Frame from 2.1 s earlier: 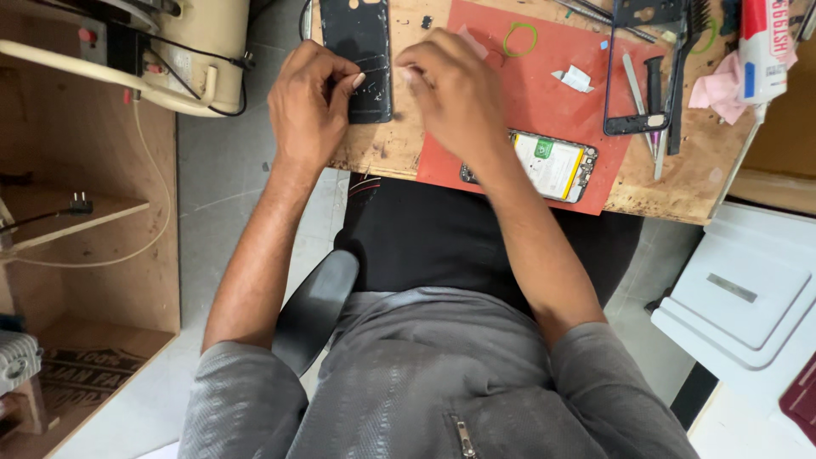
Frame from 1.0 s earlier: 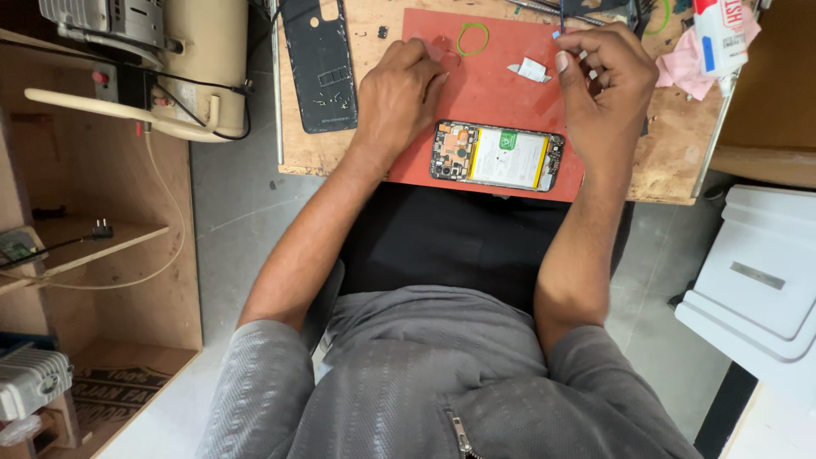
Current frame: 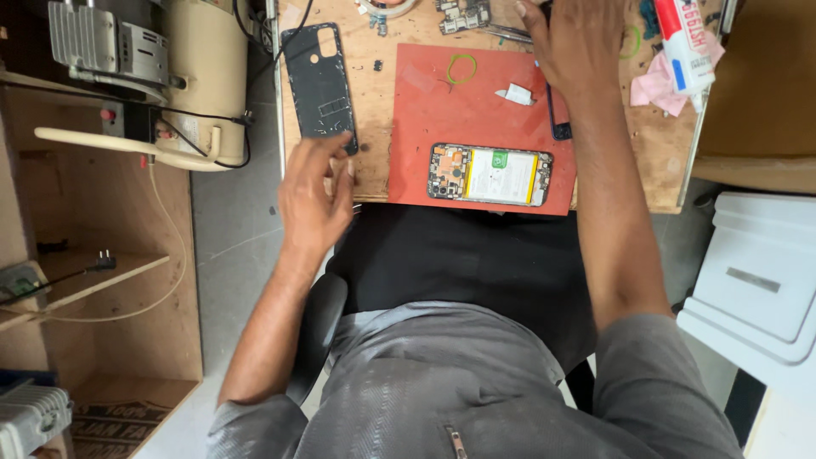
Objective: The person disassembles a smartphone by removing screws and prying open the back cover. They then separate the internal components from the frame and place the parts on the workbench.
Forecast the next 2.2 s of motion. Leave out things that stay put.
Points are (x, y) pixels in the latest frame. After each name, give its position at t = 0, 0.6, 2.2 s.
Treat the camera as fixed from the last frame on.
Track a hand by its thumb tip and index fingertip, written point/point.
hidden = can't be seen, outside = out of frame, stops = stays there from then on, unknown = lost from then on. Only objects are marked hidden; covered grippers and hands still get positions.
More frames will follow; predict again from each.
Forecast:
left hand: (343, 168)/(345, 139) (384, 199)/(388, 173) (374, 190)/(378, 175)

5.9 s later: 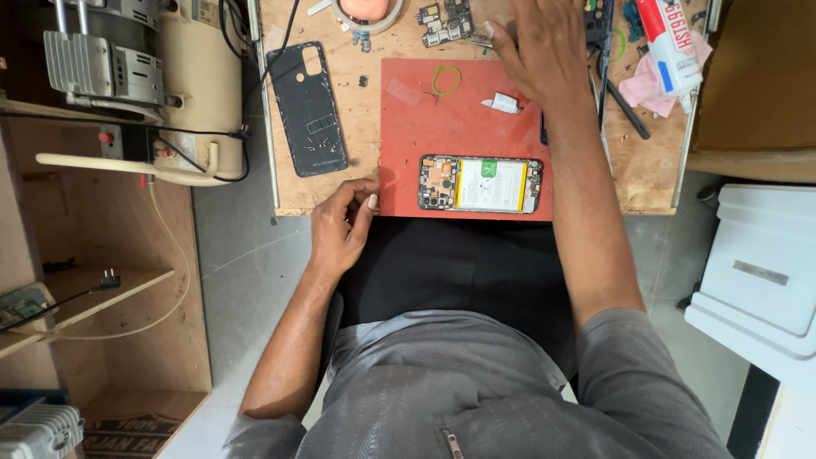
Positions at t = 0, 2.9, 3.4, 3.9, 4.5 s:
right hand: (500, 30)/outside (518, 12)/outside stops

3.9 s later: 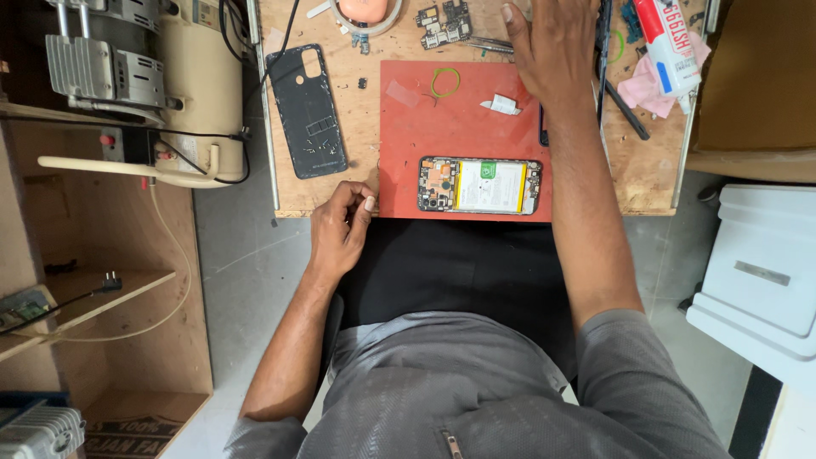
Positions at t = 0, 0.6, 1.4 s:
right hand: (515, 13)/outside (513, 19)/outside (502, 30)/outside

